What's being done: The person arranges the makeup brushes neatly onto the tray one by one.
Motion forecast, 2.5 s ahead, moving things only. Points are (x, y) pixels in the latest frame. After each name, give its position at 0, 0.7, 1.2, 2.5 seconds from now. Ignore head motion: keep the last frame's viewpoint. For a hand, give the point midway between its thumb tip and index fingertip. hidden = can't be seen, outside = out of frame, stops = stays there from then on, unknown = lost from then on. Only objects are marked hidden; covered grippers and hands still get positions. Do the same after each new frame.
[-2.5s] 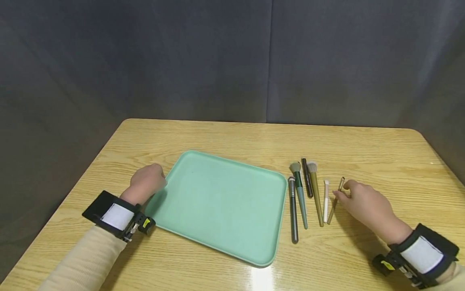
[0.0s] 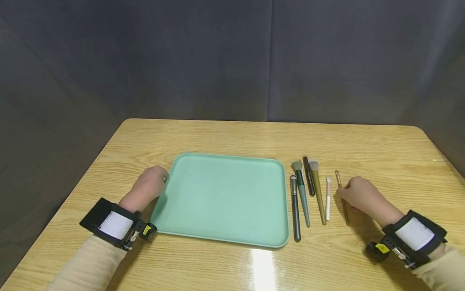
thin gold makeup brush: (342, 198) (347, 196) (343, 188) (306, 191)
right hand: (338, 193) (340, 191) (336, 181) (301, 182)

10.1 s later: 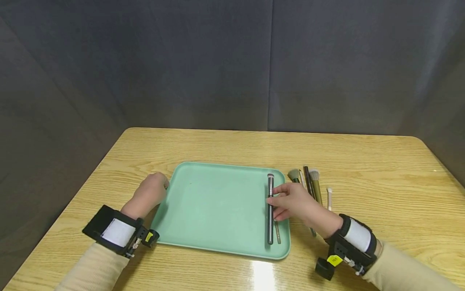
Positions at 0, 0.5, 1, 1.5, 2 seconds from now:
dark gray makeup brush: (270, 209) (265, 213) (262, 213) stops
right hand: (267, 195) (263, 198) (258, 198) (259, 195) (276, 188)

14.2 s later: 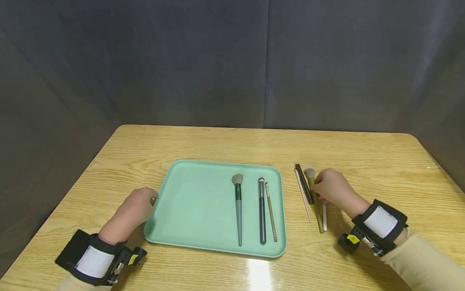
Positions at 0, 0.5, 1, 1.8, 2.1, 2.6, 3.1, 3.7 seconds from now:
thick olive-gold makeup brush: (315, 200) (313, 200) (311, 200) (310, 193) (307, 192) (301, 193) (292, 193) (277, 195)
right hand: (309, 186) (306, 189) (305, 186) (305, 178) (303, 177) (297, 178) (290, 177) (276, 179)

